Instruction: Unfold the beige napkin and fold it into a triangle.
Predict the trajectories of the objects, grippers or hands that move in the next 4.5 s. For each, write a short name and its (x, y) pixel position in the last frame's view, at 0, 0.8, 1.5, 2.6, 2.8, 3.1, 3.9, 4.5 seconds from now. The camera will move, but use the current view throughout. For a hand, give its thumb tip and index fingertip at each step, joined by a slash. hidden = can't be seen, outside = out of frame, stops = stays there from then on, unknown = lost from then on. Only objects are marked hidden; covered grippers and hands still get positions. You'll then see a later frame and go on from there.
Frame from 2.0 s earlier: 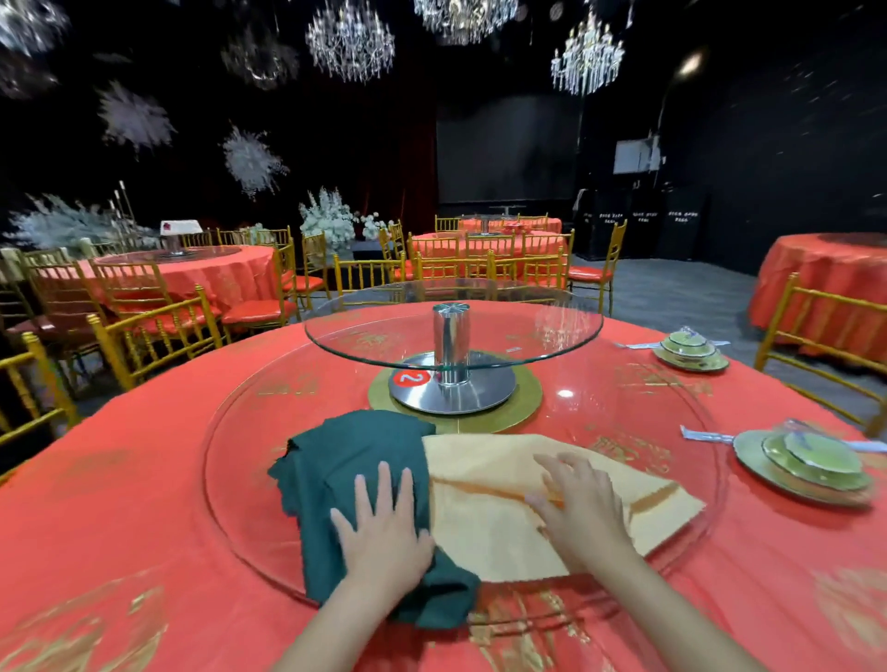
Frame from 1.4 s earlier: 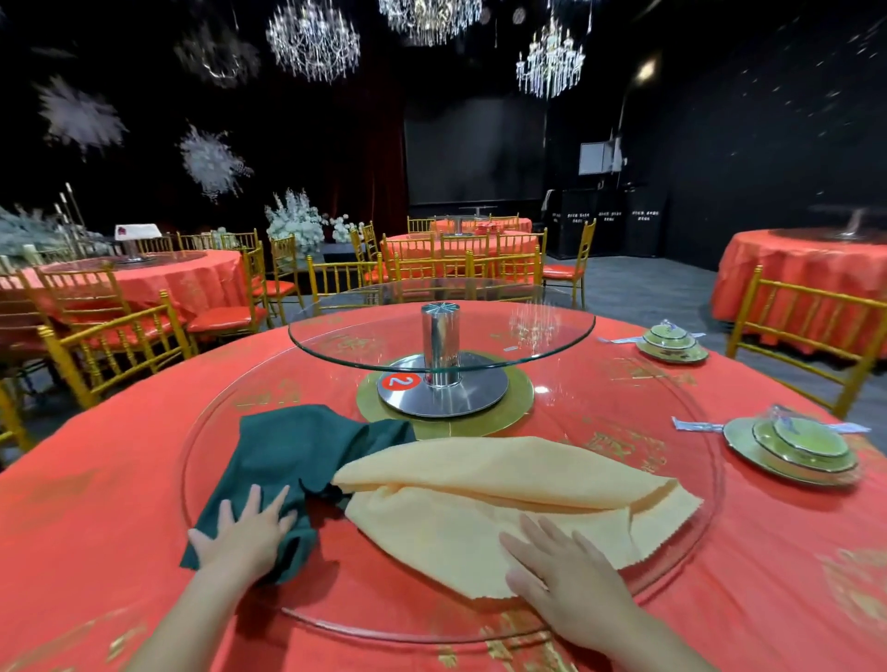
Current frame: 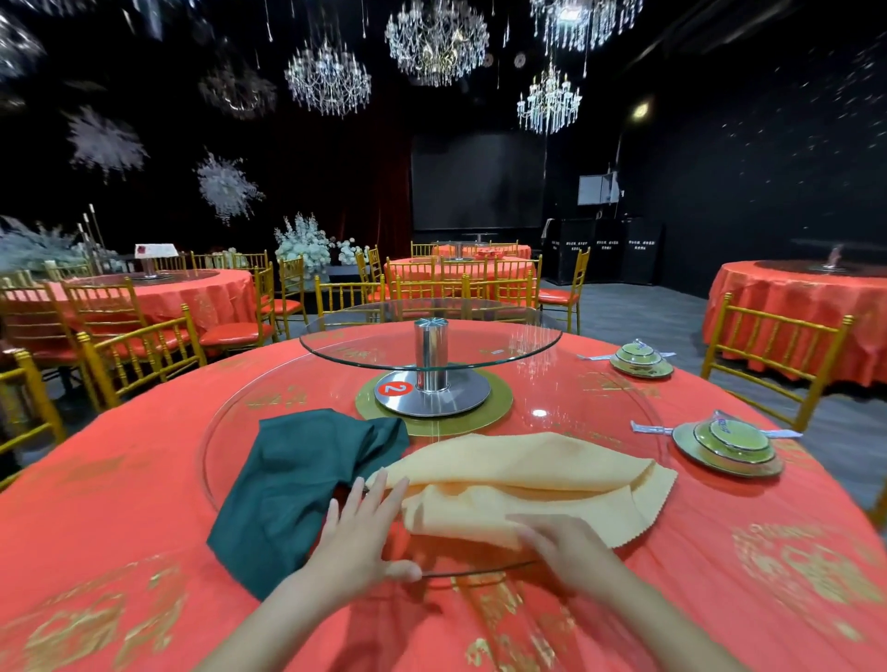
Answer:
beige napkin: (529, 490) (545, 569) (568, 585) (537, 612) (534, 602) (537, 600) (548, 556) (548, 543)
left hand: (425, 567)/(403, 470) (487, 655)/(485, 528) (435, 440)/(424, 459) (389, 511)/(377, 457) (377, 489)/(391, 481) (403, 512)/(440, 465) (429, 430)/(414, 453) (448, 482)/(426, 450)
right hand: (512, 523)/(502, 515) (560, 568)/(611, 591) outside (544, 528)/(543, 518) (558, 483)/(570, 493) (572, 465)/(578, 476) (602, 464)/(602, 467) (478, 516)/(484, 502)

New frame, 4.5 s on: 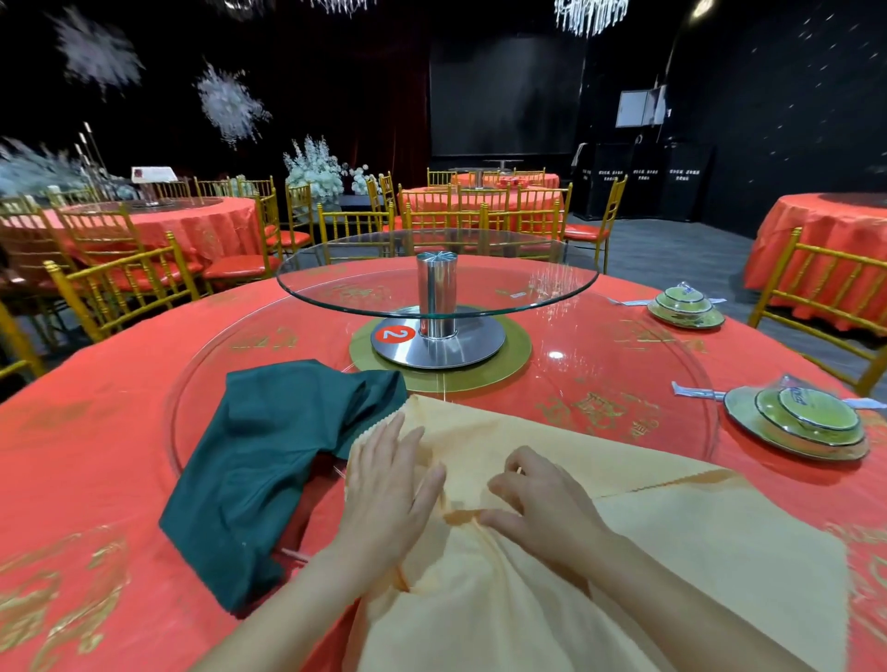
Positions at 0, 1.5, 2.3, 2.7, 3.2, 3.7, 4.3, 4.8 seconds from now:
beige napkin: (568, 547) (530, 594) outside outside outside outside outside outside
left hand: (442, 469)/(420, 420) (400, 553)/(391, 511) outside outside outside outside outside outside
right hand: (481, 505)/(490, 484) outside/(589, 628) outside outside outside outside outside outside

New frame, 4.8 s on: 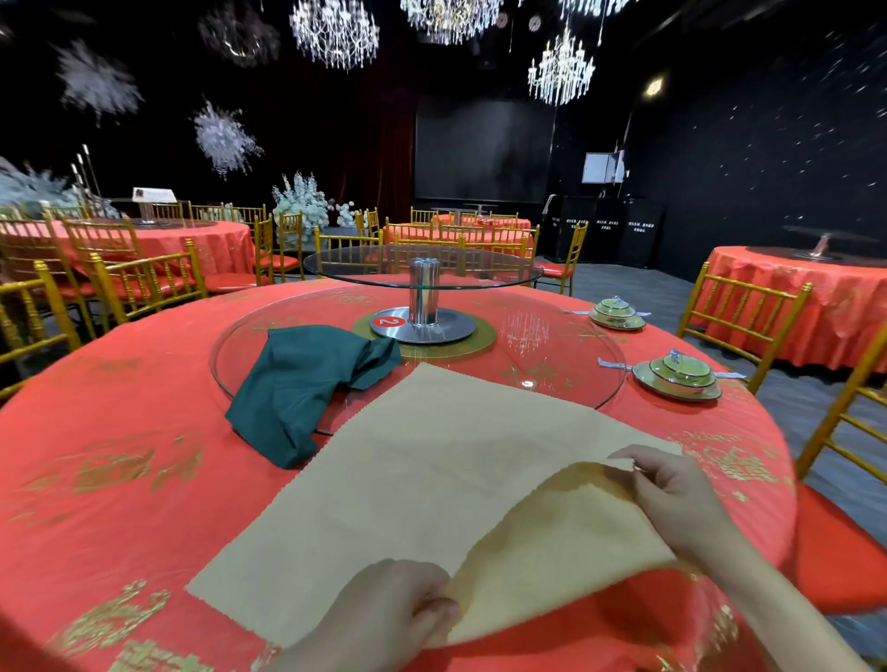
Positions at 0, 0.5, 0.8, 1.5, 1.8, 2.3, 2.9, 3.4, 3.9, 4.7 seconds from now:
beige napkin: (450, 506) (445, 494) (446, 463) (441, 453) (438, 457) (436, 471) (432, 468) (434, 456) (448, 451) (466, 495)
left hand: (457, 603)/(438, 615) (380, 572)/(375, 555) (330, 496)/(335, 487) (317, 497)/(306, 495) (318, 498)/(312, 483) (321, 506)/(320, 498) (346, 498)/(345, 485) (348, 501)/(345, 466) (420, 562)/(408, 539) (402, 588)/(385, 576)
right hand: (619, 469)/(591, 472) (517, 383)/(523, 399) (473, 359)/(474, 374) (433, 370)/(440, 379) (431, 368)/(441, 376) (436, 369)/(450, 365) (441, 372)/(452, 374) (448, 452)/(453, 420) (548, 480)/(537, 473) (595, 552)/(604, 570)

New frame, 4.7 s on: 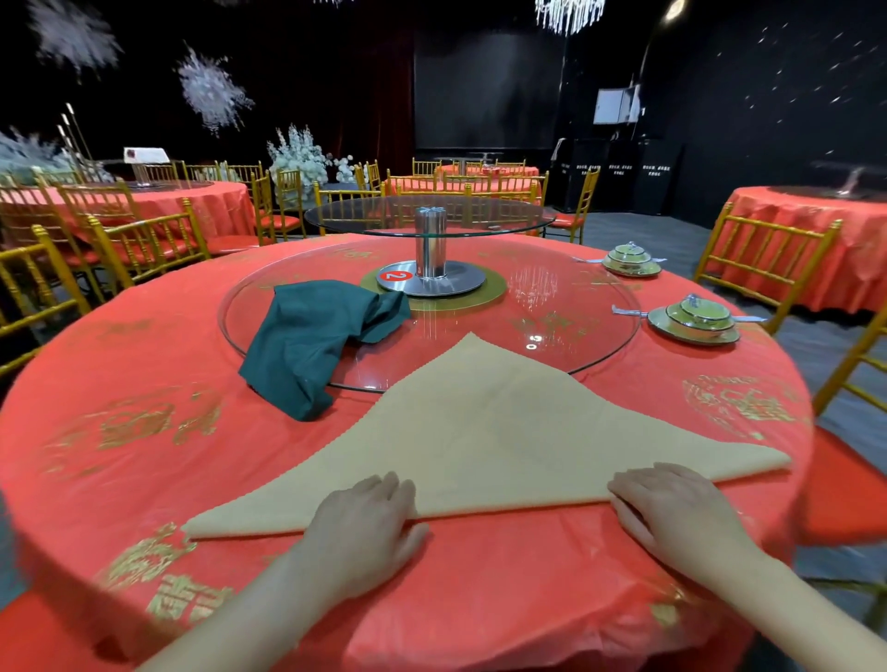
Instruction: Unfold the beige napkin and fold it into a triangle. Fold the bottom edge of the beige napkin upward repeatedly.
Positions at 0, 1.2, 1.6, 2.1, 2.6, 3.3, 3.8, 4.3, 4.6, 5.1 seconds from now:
left hand: (422, 527)/(405, 517) (411, 486)/(396, 446) (340, 487)/(328, 450) (428, 473)/(412, 438) (436, 472)/(421, 440) (362, 475)/(349, 440) (498, 532)/(471, 469) (518, 583)/(497, 498) (444, 565)/(451, 500) (445, 550)/(427, 543)
right hand: (611, 490)/(619, 508) (553, 475)/(555, 436) (638, 469)/(640, 436) (547, 445)/(558, 411) (568, 462)/(574, 427) (711, 450)/(729, 429) (584, 488)/(575, 433) (537, 563)/(505, 478) (588, 552)/(554, 469) (564, 528)/(534, 477)

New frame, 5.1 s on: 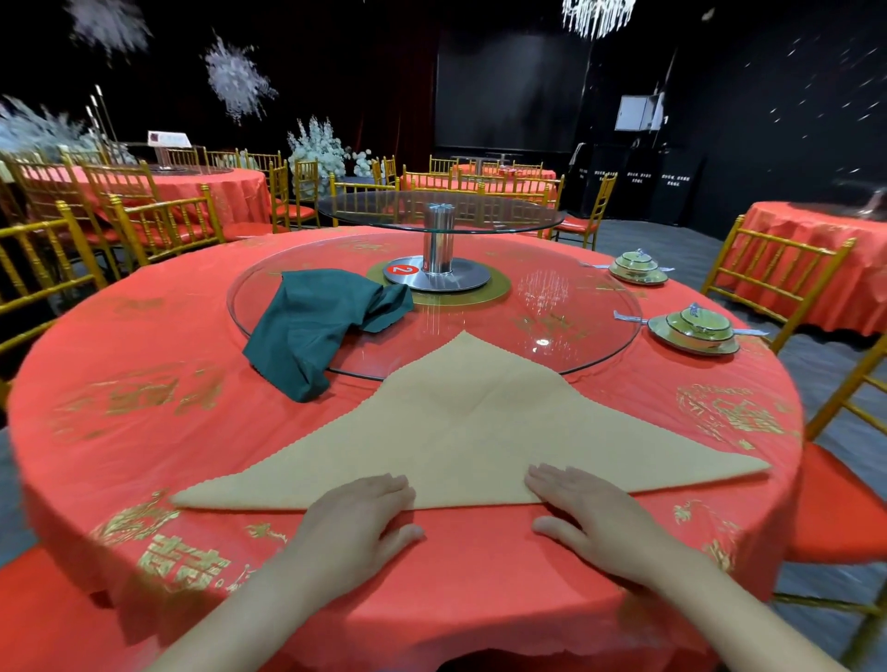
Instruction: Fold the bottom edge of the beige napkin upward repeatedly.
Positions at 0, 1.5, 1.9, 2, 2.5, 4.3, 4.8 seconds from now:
left hand: (425, 530)/(409, 524) (396, 483)/(400, 456) (504, 545)/(478, 472) (499, 541)/(479, 473) (451, 536)/(436, 466) (464, 536)/(465, 467) unknown
right hand: (539, 517)/(518, 470) (555, 467)/(580, 470) (546, 470)/(561, 465) (501, 481)/(515, 451) (501, 521)/(491, 451) (497, 530)/(476, 464) (635, 516)/(597, 466)

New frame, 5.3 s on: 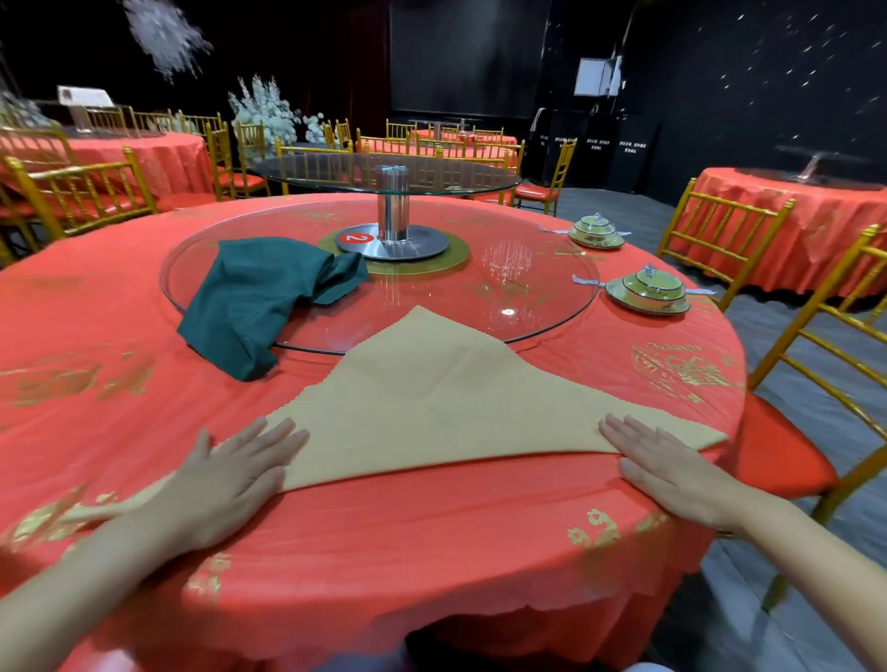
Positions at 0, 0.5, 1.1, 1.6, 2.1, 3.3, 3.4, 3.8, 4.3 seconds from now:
beige napkin: (420, 402) (431, 405) (428, 407) (429, 406) (420, 403) (417, 406) (414, 405) (405, 413) (419, 407)
left hand: (302, 471)/(331, 426) (611, 489)/(598, 434) (640, 489)/(618, 426) (641, 493)/(616, 431) (640, 490)/(615, 430) (399, 517)/(417, 447) (399, 513)/(417, 445) (312, 489)/(339, 441) (340, 477)/(345, 446)
right hand: (634, 466)/(598, 417) (624, 452)/(612, 408) (663, 425)/(692, 435) (653, 457)/(628, 415) (721, 443)/(702, 414) (488, 468)/(500, 407) (424, 478)/(439, 423) (412, 506)/(403, 428) (416, 503)/(406, 427)

